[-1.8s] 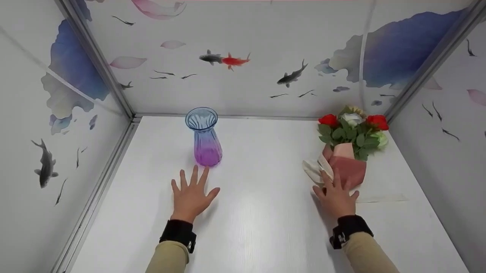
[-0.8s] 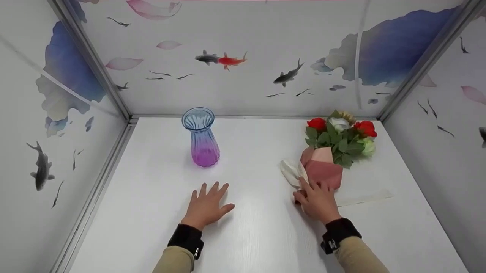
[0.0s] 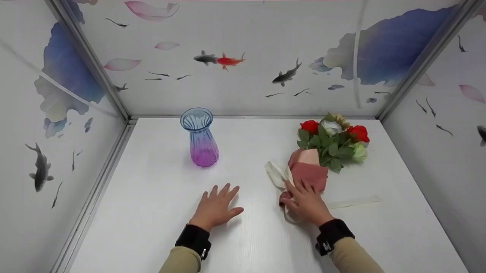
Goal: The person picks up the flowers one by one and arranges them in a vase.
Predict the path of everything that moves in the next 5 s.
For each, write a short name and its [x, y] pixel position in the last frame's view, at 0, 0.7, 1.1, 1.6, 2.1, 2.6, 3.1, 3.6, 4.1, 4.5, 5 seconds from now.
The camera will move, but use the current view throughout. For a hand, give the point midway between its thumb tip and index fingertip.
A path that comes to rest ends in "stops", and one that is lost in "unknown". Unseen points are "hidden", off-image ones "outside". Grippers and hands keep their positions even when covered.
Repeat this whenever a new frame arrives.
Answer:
flower bouquet in pink wrapping: [317, 152] [307, 154] [304, 155] [300, 155] stops
cream ribbon: [286, 190] [275, 195] [270, 196] [267, 199] stops
left hand: [244, 199] [253, 200] [260, 205] [261, 208] [261, 204] [254, 201] [260, 200] [264, 196] [265, 187] [272, 188] [266, 187]
right hand: [287, 191] [278, 195] [277, 195] [273, 198] [275, 197] [286, 194] [283, 215] [291, 208] [293, 200] stops

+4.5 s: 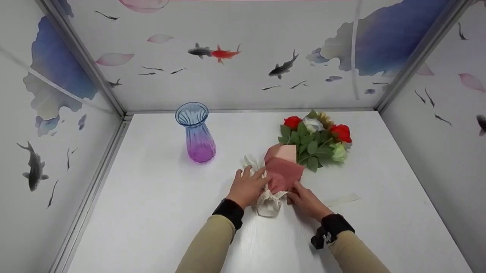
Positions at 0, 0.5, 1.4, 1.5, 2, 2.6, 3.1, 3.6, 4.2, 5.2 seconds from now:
cream ribbon: [268, 196] [267, 194] [265, 194] [265, 194] [265, 190] [267, 187] [267, 186] [263, 186] stops
left hand: [270, 182] [264, 181] [255, 179] [253, 178] [247, 181] [247, 183] [246, 185] [240, 185] [230, 183] [208, 182]

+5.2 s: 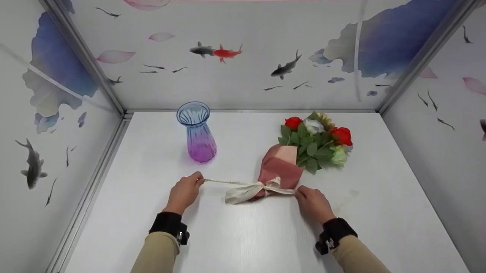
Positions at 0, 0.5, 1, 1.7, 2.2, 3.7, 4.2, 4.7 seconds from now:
left hand: [208, 183] [200, 183] [196, 183] [192, 181] [188, 181] [167, 179] [160, 180] [149, 183]

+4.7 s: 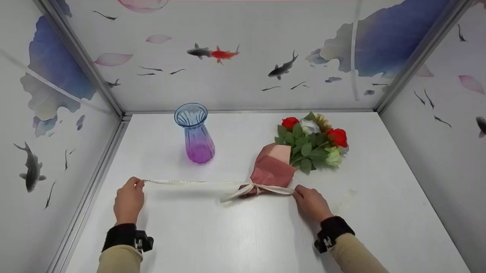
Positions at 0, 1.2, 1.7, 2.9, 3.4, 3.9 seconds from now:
left hand: [148, 184] [178, 175] [221, 177] [247, 194] stops
right hand: [297, 195] [297, 195] [297, 196] [308, 195] [324, 190] [338, 185]

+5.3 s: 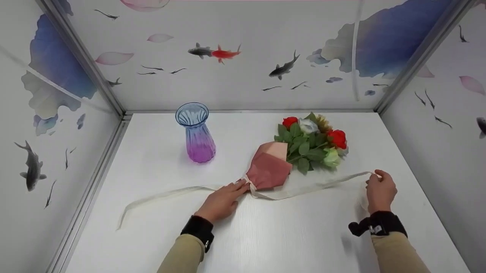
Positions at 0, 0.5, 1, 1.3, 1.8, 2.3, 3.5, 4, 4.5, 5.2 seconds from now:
cream ribbon: [253, 190] [253, 191] [253, 191] [253, 191] [253, 191] [253, 192] [254, 192] [257, 190] [261, 190] [270, 183]
left hand: [246, 193] [246, 193] [247, 184] [247, 179] [256, 181] [253, 187] [254, 186] [254, 189] stops
right hand: [377, 172] [343, 167] [291, 180] [273, 187] [261, 191] [259, 194] [260, 194] [260, 192] [271, 191] [291, 178]

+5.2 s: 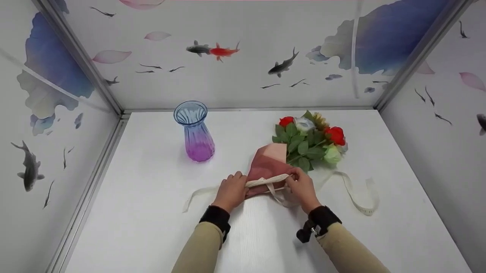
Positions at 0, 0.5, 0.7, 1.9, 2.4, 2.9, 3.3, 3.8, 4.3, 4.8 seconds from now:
cream ribbon: [269, 182] [278, 181] [282, 180] [302, 183] [312, 182] [312, 182] [312, 182] [314, 182] [267, 196] [259, 194]
left hand: [250, 187] [250, 186] [249, 186] [250, 187] [251, 187] [251, 187] [251, 186] [250, 185] [240, 180] [214, 170]
right hand: [290, 176] [312, 171] [319, 170] [364, 164] [356, 164] [289, 174] [274, 182] [268, 189] [271, 187] [272, 188]

